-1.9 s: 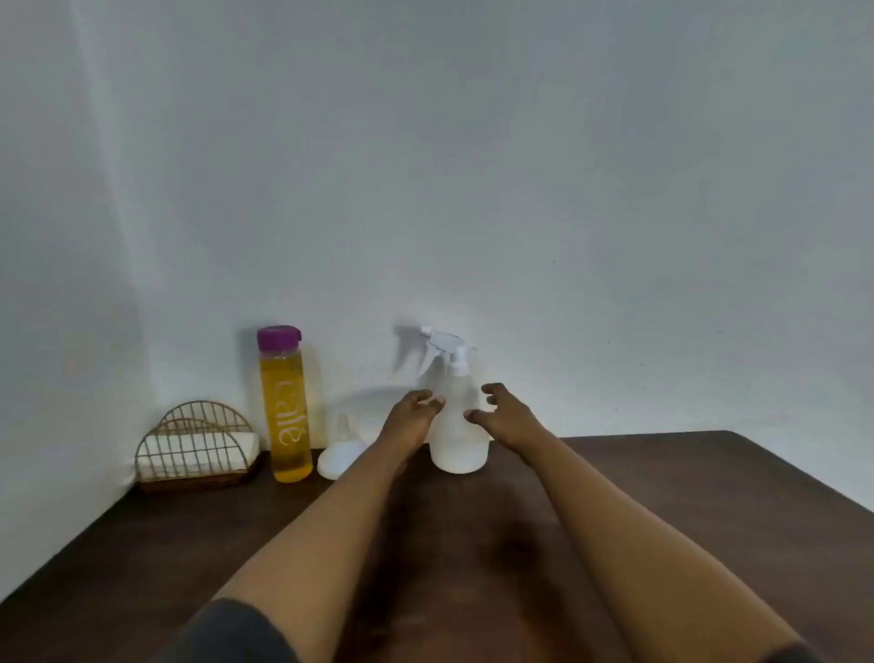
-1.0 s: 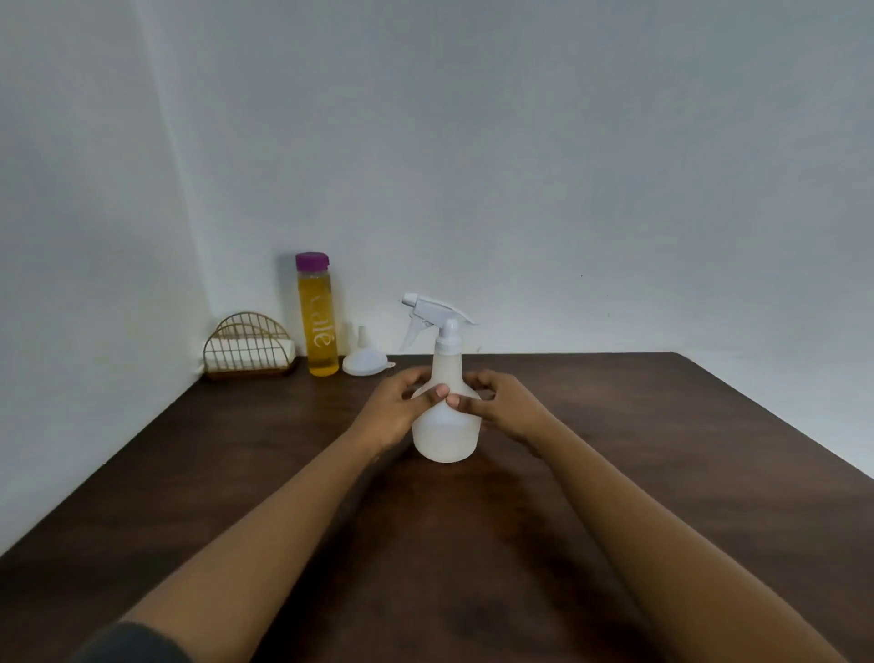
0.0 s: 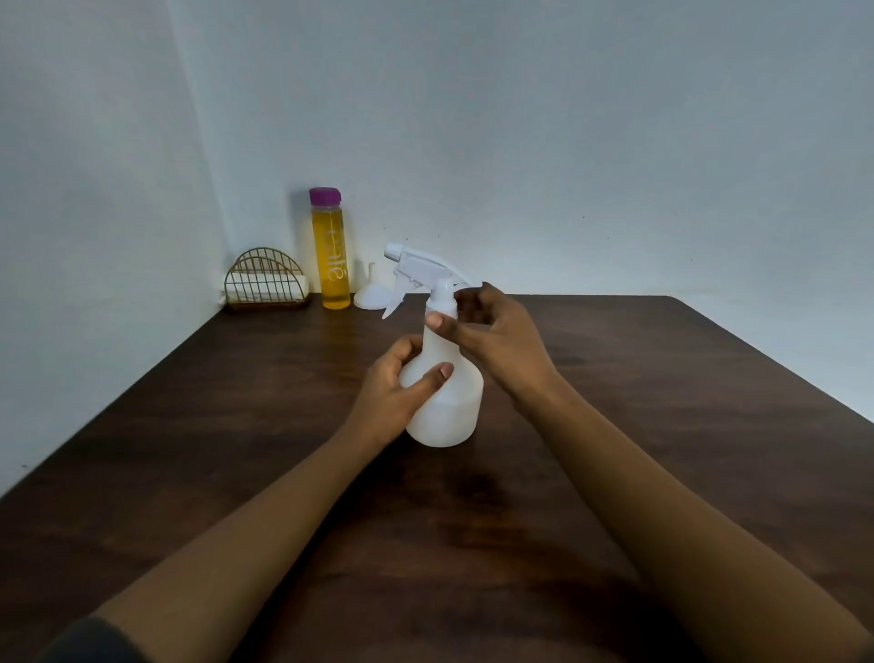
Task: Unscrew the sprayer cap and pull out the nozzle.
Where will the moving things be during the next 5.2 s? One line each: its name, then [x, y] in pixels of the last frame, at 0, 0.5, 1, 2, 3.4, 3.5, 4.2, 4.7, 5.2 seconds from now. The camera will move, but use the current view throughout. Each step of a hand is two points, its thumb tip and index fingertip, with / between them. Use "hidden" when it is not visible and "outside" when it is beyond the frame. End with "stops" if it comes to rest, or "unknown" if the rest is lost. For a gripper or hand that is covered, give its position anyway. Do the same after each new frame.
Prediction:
white trigger nozzle with tube: [429, 272] [432, 270] [434, 274] [432, 268] [429, 264] [432, 265] [433, 264] [430, 265] [433, 203]
left hand: [449, 363]/[444, 347] [473, 388]/[452, 342] [468, 389]/[451, 344] stops
right hand: [427, 314]/[446, 296] [426, 310]/[445, 301] [451, 308]/[428, 304] [448, 300]/[454, 284] [439, 306]/[452, 291] [451, 307]/[445, 295] [450, 302]/[458, 283] [438, 314]/[440, 290] [439, 244]/[449, 238]

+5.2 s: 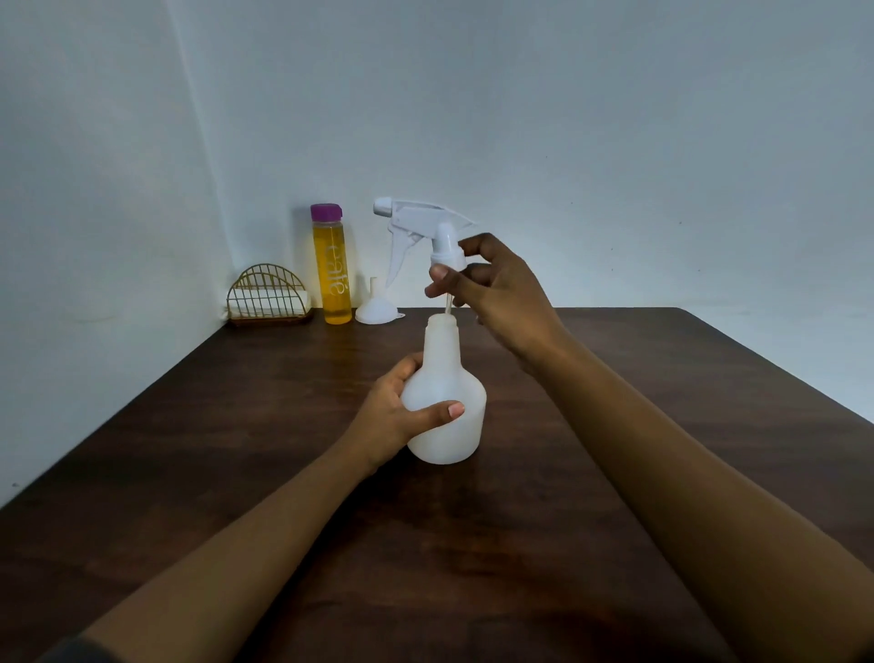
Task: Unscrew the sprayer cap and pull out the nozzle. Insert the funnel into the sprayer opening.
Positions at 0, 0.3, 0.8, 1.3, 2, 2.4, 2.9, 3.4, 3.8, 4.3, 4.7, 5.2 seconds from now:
translucent white spray bottle body: [444, 402] [435, 402] [411, 387] [406, 385] [411, 386] [412, 386] [412, 387] [412, 385] [389, 378] [381, 372] stops
white trigger nozzle with tube: [427, 220] [448, 110] [537, 16] [626, 100] [573, 325] [577, 379] [578, 397] [566, 389] stops
white plastic funnel: [377, 308] [377, 308] [377, 308] [377, 308] [377, 308] [377, 308] [377, 308] [377, 308] [377, 308] [377, 308] [374, 309] [380, 275]
left hand: [463, 405]/[445, 357] [458, 405]/[435, 358] [436, 382]/[398, 347] [430, 382]/[389, 345] [435, 383]/[398, 347] [434, 385]/[400, 346] [434, 385]/[402, 347] [436, 383]/[400, 346] [411, 371]/[372, 341] [409, 365]/[364, 331] stops
right hand: [432, 261]/[443, 254] [450, 166]/[465, 168] [514, 101]/[530, 106] [578, 145]/[584, 167] [574, 342]/[572, 346] [578, 394]/[587, 402] [584, 408]/[597, 414] [581, 374]/[615, 389] [435, 311]/[454, 319] [385, 306]/[398, 294] [367, 301]/[377, 286] [396, 265]/[404, 264]

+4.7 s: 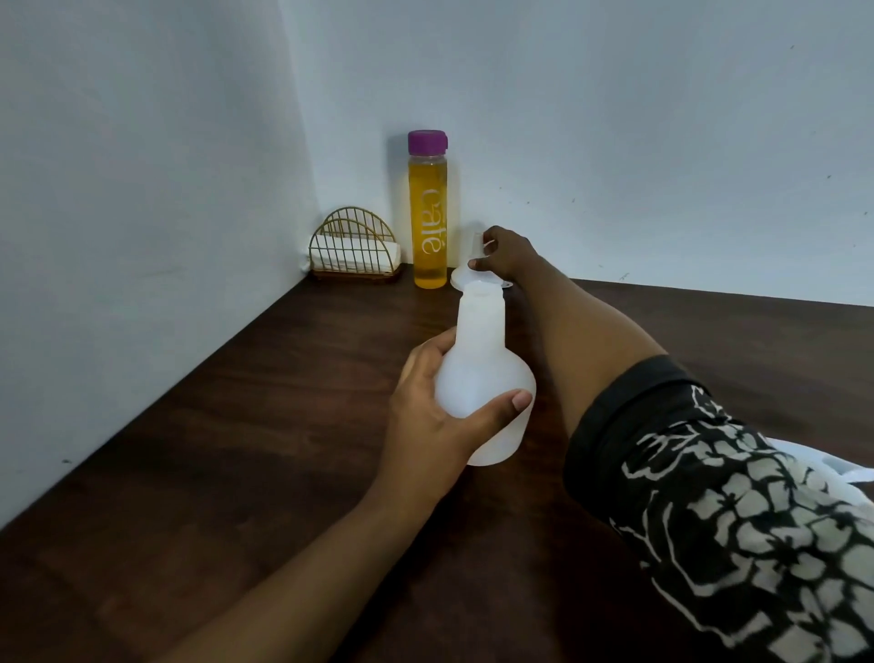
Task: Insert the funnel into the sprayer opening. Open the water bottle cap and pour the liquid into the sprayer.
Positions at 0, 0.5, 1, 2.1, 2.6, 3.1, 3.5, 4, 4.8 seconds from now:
translucent white spray bottle body: [485, 385] [485, 383] [512, 406] [536, 426] stops
white plastic funnel: [477, 272] [493, 234] [573, 157] [558, 217] [564, 254] [553, 270] [530, 266] stops
left hand: [526, 402]/[466, 329] [526, 390]/[467, 326] [559, 422]/[499, 342] [406, 171]/[433, 198] [468, 206]/[472, 213] [465, 241]/[467, 246] [427, 212]/[443, 256] [334, 376]/[310, 349] [341, 367]/[324, 332]
right hand: [469, 262]/[483, 242] [516, 221]/[529, 220] [596, 213]/[611, 215] [542, 296]/[550, 253] [543, 318]/[565, 245] [562, 301]/[596, 202] [585, 286]/[634, 171] [341, 341]/[361, 322] [406, 245]/[444, 230]

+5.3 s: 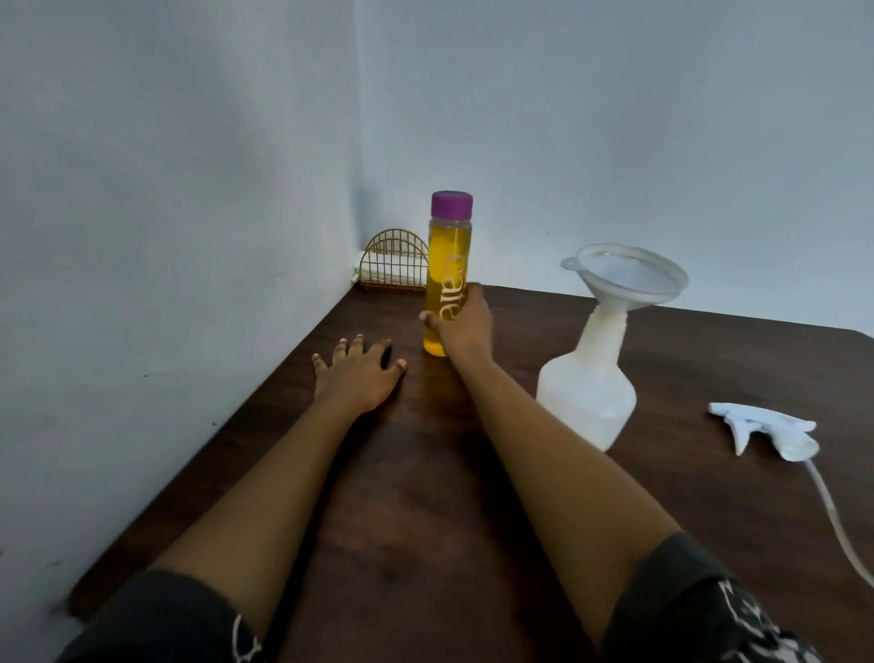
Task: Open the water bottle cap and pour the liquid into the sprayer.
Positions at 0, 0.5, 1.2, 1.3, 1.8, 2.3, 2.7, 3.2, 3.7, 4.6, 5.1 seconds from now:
clear café bottle of yellow liquid: [447, 287] [483, 396] [671, 484] [673, 485] [687, 485] [695, 485] [687, 485] [692, 492] [686, 488] [694, 487] [707, 495]
purple bottle cap: [452, 205] [506, 279] [766, 349] [766, 347] [756, 331] [791, 338] [794, 339] [799, 349] [807, 354] [776, 338] [787, 343]
left hand: [404, 359]/[385, 336] [412, 405]/[399, 378] [735, 435]/[674, 359] [738, 437]/[671, 360] [727, 438]/[675, 369] [749, 440]/[668, 384] [741, 440]/[663, 391] [760, 464]/[658, 384] [705, 414]/[636, 327] [723, 414]/[643, 339] [739, 422]/[653, 338]
right hand: [421, 313]/[455, 293] [438, 437]/[482, 378] [634, 544]/[608, 437] [688, 521]/[653, 426] [643, 320]/[689, 284] [656, 330]/[671, 310] [666, 332]/[664, 305] [734, 236]/[733, 243] [726, 338]/[661, 294] [643, 310]/[696, 296] [636, 297]/[725, 291]

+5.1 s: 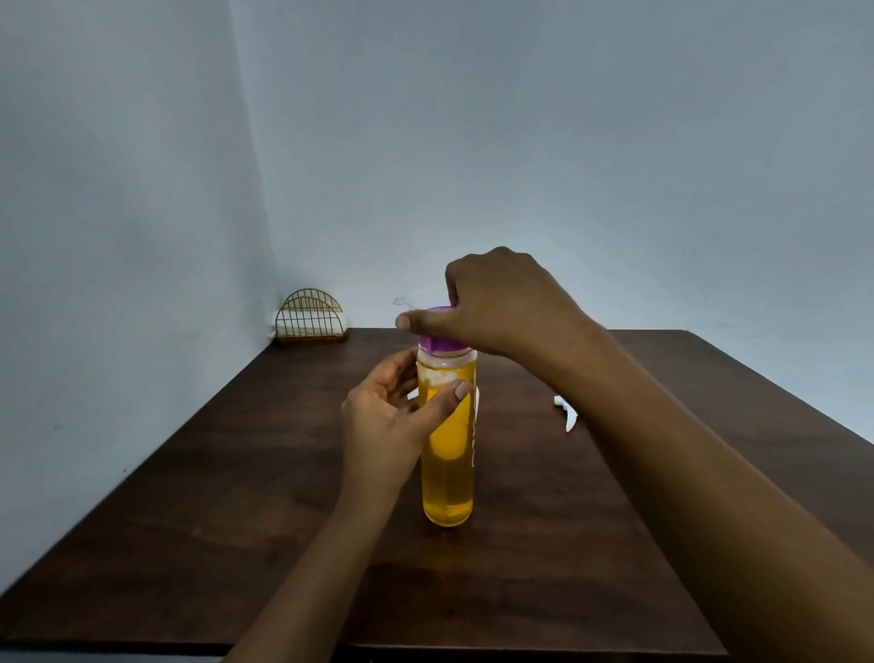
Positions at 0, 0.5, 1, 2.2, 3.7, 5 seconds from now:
purple bottle cap: [445, 331] [450, 329] [448, 328] [450, 317] [666, 458] [660, 458]
left hand: [465, 387]/[431, 344] [466, 390]/[434, 347] [466, 390]/[432, 346] [467, 391]/[435, 349] [471, 383]/[432, 347] [363, 290]/[368, 283]
right hand: [391, 316]/[456, 307] [420, 296]/[429, 278] [470, 337]/[429, 315] [439, 335]/[411, 295] [674, 481]/[649, 440] [420, 426]/[437, 361]

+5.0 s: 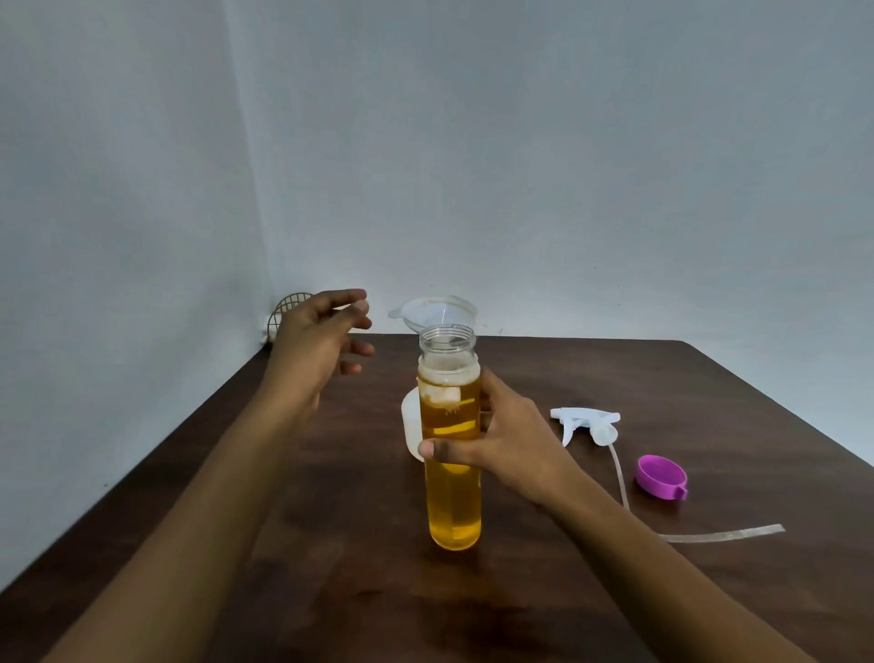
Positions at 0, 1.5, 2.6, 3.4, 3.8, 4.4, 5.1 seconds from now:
clear café bottle of yellow liquid: [451, 442] [529, 316] [530, 305] stops
left hand: [360, 301]/[366, 293] [406, 310]/[411, 306] stops
right hand: [418, 446]/[436, 378] [510, 335]/[513, 292] [514, 330]/[499, 275] stops

